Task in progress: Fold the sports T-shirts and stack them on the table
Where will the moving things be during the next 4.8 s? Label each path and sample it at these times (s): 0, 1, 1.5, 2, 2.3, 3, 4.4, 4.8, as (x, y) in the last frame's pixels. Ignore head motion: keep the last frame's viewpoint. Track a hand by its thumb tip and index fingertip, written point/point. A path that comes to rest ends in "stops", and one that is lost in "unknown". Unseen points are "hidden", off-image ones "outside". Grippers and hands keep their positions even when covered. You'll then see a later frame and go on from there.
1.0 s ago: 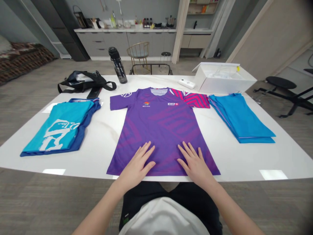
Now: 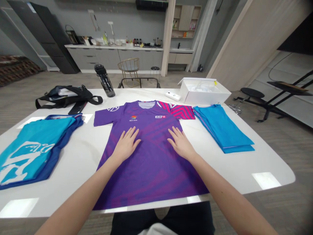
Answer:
purple sports T-shirt with a pink striped sleeve: (147, 143) (147, 143) (147, 143) (147, 143) (147, 143) (145, 136) (132, 136) (137, 141)
left hand: (139, 141)/(139, 131) (129, 110)/(125, 106) (124, 108)/(121, 105) (146, 119)/(145, 112) unknown
right hand: (168, 141)/(168, 132) (168, 108)/(170, 105) unknown

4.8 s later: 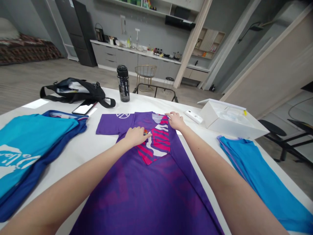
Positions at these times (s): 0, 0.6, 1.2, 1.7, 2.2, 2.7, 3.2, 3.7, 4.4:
purple sports T-shirt with a pink striped sleeve: (148, 172) (149, 168) (147, 162) (149, 162) (147, 171) (147, 173) (150, 178) (150, 183) (145, 187)
left hand: (152, 134)/(144, 134) (151, 124)/(148, 125) (147, 122)/(146, 119) (155, 130)/(157, 128) (168, 161)/(171, 156) (169, 162)/(173, 159) (176, 173)/(177, 173) (178, 168)/(179, 166) outside
right hand: (170, 119)/(166, 114) (172, 113)/(171, 113) (177, 116)/(175, 115) (172, 129)/(171, 130) (180, 168)/(177, 163) (186, 199)/(188, 195) (199, 233)/(197, 230) (192, 234)/outside outside

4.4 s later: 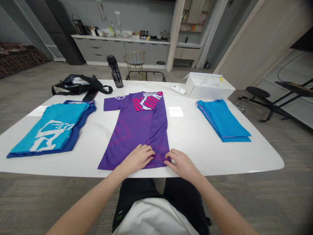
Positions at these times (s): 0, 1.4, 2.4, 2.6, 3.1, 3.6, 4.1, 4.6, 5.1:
left hand: (153, 158)/(156, 156) (145, 158)/(149, 157) (150, 171)/(155, 169) (151, 171)/(155, 170) (149, 170)/(154, 168) (147, 151)/(151, 151) (150, 108)/(151, 106) (142, 98)/(138, 99) (138, 94)/(136, 94)
right hand: (166, 161)/(166, 160) (166, 160)/(164, 156) (178, 168)/(175, 165) (179, 170)/(174, 167) (178, 169)/(173, 166) (171, 154)/(169, 154) (159, 115)/(158, 113) (162, 94)/(162, 92) (161, 93)/(161, 93)

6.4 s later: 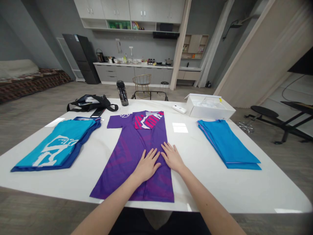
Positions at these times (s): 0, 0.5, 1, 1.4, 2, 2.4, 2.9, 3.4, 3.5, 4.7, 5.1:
purple sports T-shirt with a pink striped sleeve: (141, 146) (141, 146) (141, 146) (141, 146) (141, 144) (139, 143) (138, 137) (145, 144) (146, 144) (150, 139) (149, 139)
left hand: (160, 164)/(161, 153) (160, 178)/(160, 163) (136, 153)/(139, 145) (120, 117)/(122, 116) (117, 116)/(115, 116) (114, 115)/(111, 114) (128, 103)/(125, 105) (146, 112)/(148, 111) (141, 114)/(145, 113) (143, 110)/(143, 109) (145, 114)/(147, 112)
right hand: (162, 153)/(161, 145) (162, 171)/(160, 159) (162, 163)/(160, 153) (140, 122)/(139, 121) (135, 113)/(135, 112) (135, 112)/(135, 112) (133, 107)/(133, 108) (153, 115)/(154, 117) (152, 118)/(155, 119) (161, 111)/(163, 113) (160, 117)/(164, 115)

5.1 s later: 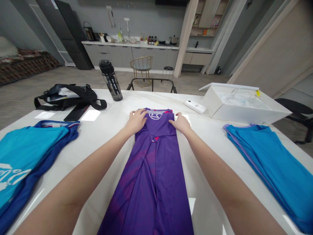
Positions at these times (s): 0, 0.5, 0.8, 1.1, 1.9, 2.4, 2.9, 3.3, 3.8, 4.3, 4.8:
purple sports T-shirt with a pink striped sleeve: (154, 157) (152, 169) (153, 179) (152, 177) (154, 182) (155, 187) (156, 185) (156, 194) stops
left hand: (146, 118)/(149, 114) (151, 154)/(149, 149) (141, 177)/(141, 169) (133, 197)/(134, 187) (136, 233)/(129, 221) outside outside outside outside outside outside
right hand: (170, 120)/(174, 117) (157, 141)/(156, 140) (141, 159)/(146, 166) (137, 169)/(140, 170) (133, 190)/(139, 206) (141, 212)/(145, 227) outside outside outside outside outside

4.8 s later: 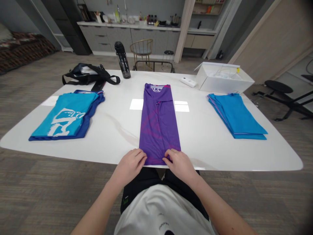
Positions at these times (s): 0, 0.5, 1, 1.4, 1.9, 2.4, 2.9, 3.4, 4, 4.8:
left hand: (145, 158)/(147, 159) (152, 150)/(155, 150) (159, 144)/(160, 132) (159, 123)/(157, 116) (160, 125)/(160, 118) (161, 148)/(162, 136) (140, 149)/(146, 149) (136, 162)/(146, 163) (144, 147)/(149, 146) (148, 124)/(147, 124)
right hand: (165, 158)/(166, 159) (163, 153)/(162, 153) (162, 146)/(159, 134) (161, 125)/(161, 117) (161, 126)/(160, 117) (166, 147)/(163, 136) (182, 151)/(177, 150) (188, 162)/(183, 163) (185, 148)/(181, 150) (177, 127)/(177, 128)

